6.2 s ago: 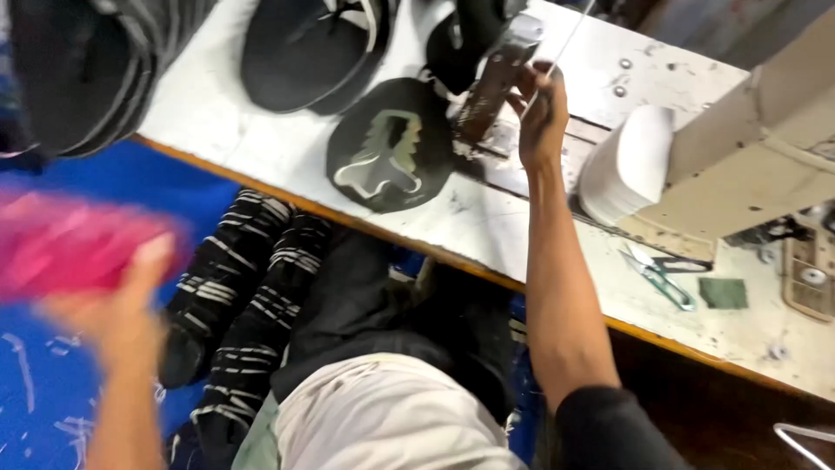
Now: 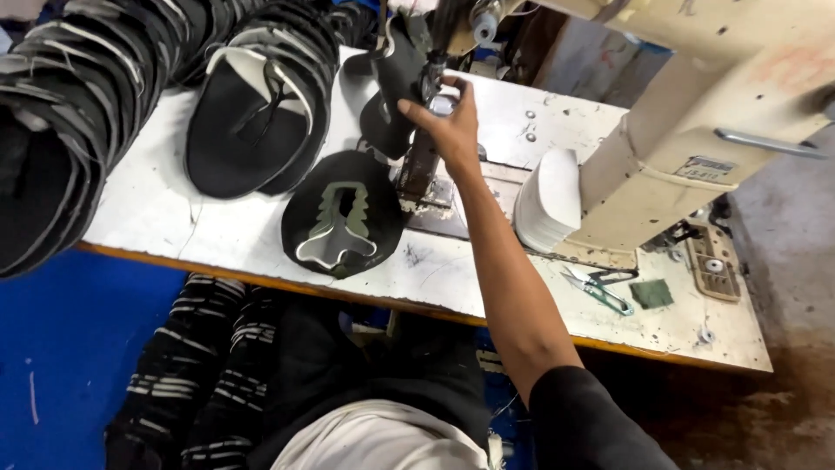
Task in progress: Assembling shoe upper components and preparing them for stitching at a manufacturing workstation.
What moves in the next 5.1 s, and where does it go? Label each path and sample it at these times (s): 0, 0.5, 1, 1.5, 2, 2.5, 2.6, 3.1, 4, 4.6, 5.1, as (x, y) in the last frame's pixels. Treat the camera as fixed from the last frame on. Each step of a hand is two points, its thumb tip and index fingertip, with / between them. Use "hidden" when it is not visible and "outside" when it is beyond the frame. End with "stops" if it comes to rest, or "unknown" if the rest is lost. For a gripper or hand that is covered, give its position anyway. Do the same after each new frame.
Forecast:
black shoe upper with green trim: (342, 215) (342, 215) (332, 206) (306, 180) (304, 198) (324, 209) (340, 209) (398, 189) (374, 159) (380, 139) (379, 137)
white half-moon stiffener: hidden (471, 232) (466, 222) (386, 191) (331, 190) (352, 190) hidden hidden hidden hidden hidden
right hand: (403, 107)/(441, 80) (452, 192)/(469, 174) (451, 241)/(482, 215) (400, 211)/(402, 187) (349, 232)/(343, 221) (354, 255)/(358, 207) (365, 249)/(368, 205) (436, 222)/(431, 181) (401, 173)/(423, 167) (671, 219)/(702, 230) unknown

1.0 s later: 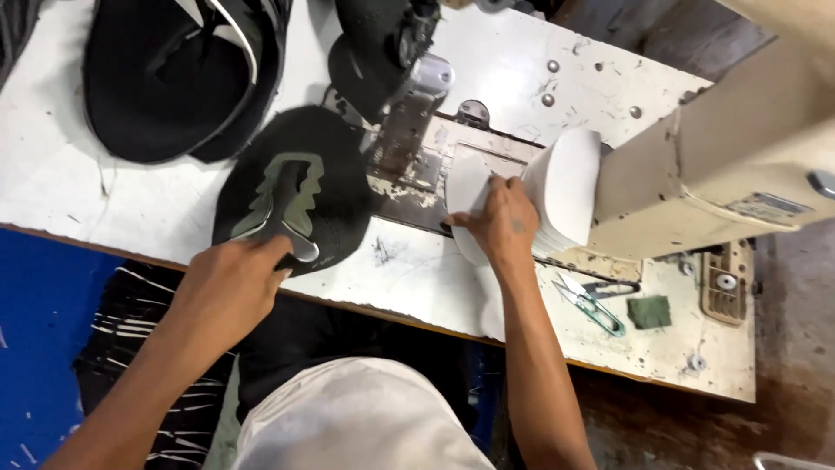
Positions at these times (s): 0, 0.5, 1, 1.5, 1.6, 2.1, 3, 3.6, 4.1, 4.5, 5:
black shoe upper with green trim: (292, 191) (252, 159) (254, 176) (278, 199) (300, 198) (385, 169) (356, 122) (367, 92) (368, 87) (383, 69) (374, 98)
black shoe upper with green trim: (170, 76) (170, 76) (170, 76) (170, 76) (170, 76) (170, 76) (170, 76) (170, 76) (170, 76) (170, 76) (156, 102)
white half-moon stiffener: (470, 202) (368, 172) (295, 164) (318, 175) hidden hidden hidden hidden hidden hidden hidden
white half-moon stiffener: hidden hidden hidden hidden hidden hidden hidden hidden hidden (574, 168) (556, 192)
left hand: (289, 279)/(278, 255) (253, 217)/(248, 192) (250, 211)/(251, 199) (269, 201)/(224, 140) (288, 191)/(278, 132) (391, 143)/(383, 96) (343, 166)/(356, 119) (376, 70)/(376, 30) (375, 55)/(362, 26) (391, 23)/outside (126, 23)/(148, 18)
right hand: (449, 223)/(491, 195) (384, 203)/(389, 168) (315, 223)/(309, 207) (318, 257)/(327, 194) (334, 248)/(342, 190) (429, 216)/(431, 159) (388, 155)/(420, 146) (732, 253)/(771, 278) unknown

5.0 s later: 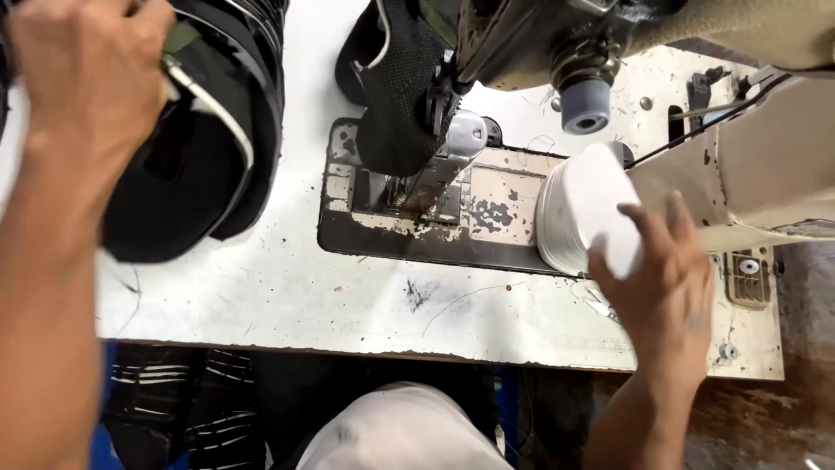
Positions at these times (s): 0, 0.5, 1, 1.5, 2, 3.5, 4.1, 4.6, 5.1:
black shoe upper with green trim: (172, 150) (294, 215) (314, 259) (217, 211) (304, 230) (419, 203) (380, 141) (401, 104) (388, 101)
white half-moon stiffener: (605, 206) (521, 224) (449, 242) (478, 285) (328, 237) (465, 164) (435, 173) (446, 147) (425, 141)
left hand: (121, 58)/(145, 48) (351, 330)/(342, 335) (433, 298)/(425, 249) (201, 326)/(180, 304) (290, 316)/(276, 282) (445, 161)/(440, 112) (411, 173)/(410, 120) (434, 78)/(429, 42) (410, 72)/(376, 13)
right hand: (601, 239)/(626, 200) (501, 267)/(527, 227) (448, 273)/(464, 237) (486, 311)/(492, 304) (358, 269)/(357, 253) (480, 232)/(476, 176) (435, 171)/(470, 146) (815, 252)/outside unknown

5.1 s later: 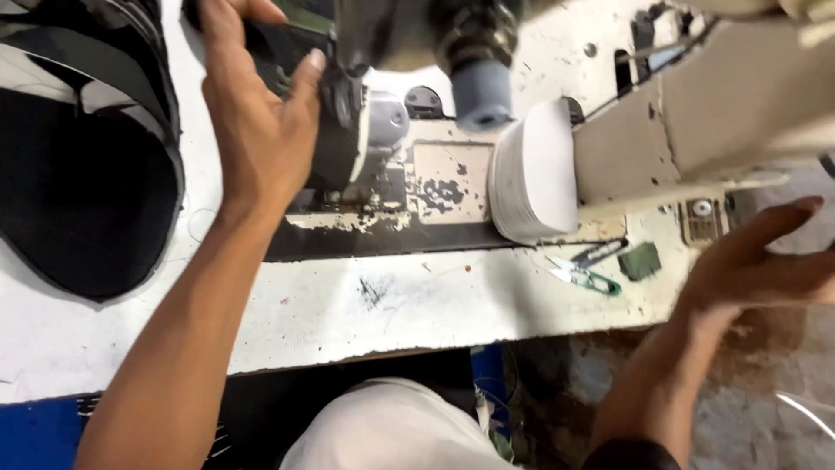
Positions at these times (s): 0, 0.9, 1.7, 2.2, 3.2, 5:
black shoe upper with green trim: (313, 98) (333, 124) (333, 124) (333, 124) hidden hidden
black shoe upper with green trim: (81, 170) hidden (205, 278) (219, 284) (347, 226) (333, 107)
white half-moon stiffener: (360, 137) (392, 123) hidden hidden hidden hidden
white half-moon stiffener: (549, 167) (579, 195) (388, 335) (202, 312) hidden hidden

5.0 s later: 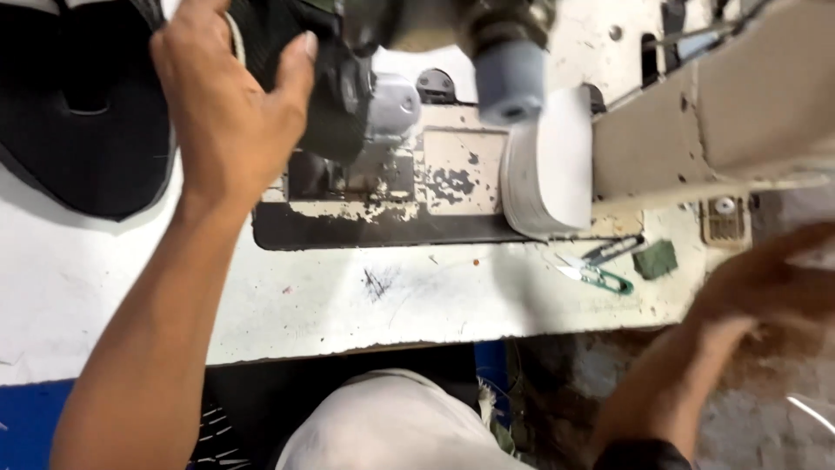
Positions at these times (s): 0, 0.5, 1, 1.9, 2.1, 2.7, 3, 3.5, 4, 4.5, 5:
black shoe upper with green trim: (313, 78) (333, 82) (333, 82) (333, 82) (333, 82) (333, 82) (333, 82) hidden hidden hidden hidden
black shoe upper with green trim: (81, 111) (96, 103) (40, 165) (206, 261) (215, 267) (247, 279) (299, 245) (344, 209) (295, 161) (292, 98) (286, 88)
white half-moon stiffener: (565, 157) (565, 157) (600, 166) (377, 293) (257, 254) (266, 295) (343, 242) (391, 172) (368, 171) hidden hidden
left hand: (302, 51)/outside outside (3, 163)/outside (163, 345)/(151, 316) (198, 353)/(188, 326) (219, 348)/(154, 328) (296, 257)/(262, 204) (340, 175)/(314, 119) (282, 214)/(247, 120) (280, 89)/outside (283, 63)/outside

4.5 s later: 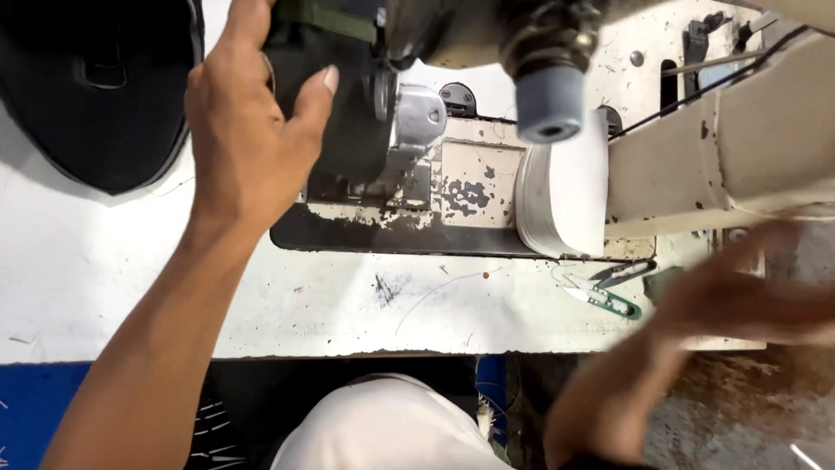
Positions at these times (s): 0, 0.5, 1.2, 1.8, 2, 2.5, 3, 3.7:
black shoe upper with green trim: (98, 89) (98, 89) (125, 92) (270, 221) (246, 225) (249, 256) (272, 268) (367, 226)
white half-moon stiffener: hidden (579, 194) (579, 171) (538, 233) (458, 277) (279, 267) (297, 272) hidden
left hand: (324, 81)/outside (330, 56)/outside outside (296, 363)/(279, 360) (293, 317)/(294, 307) (212, 352)/(188, 331) (237, 349)/(173, 306) (376, 229)/(354, 168)

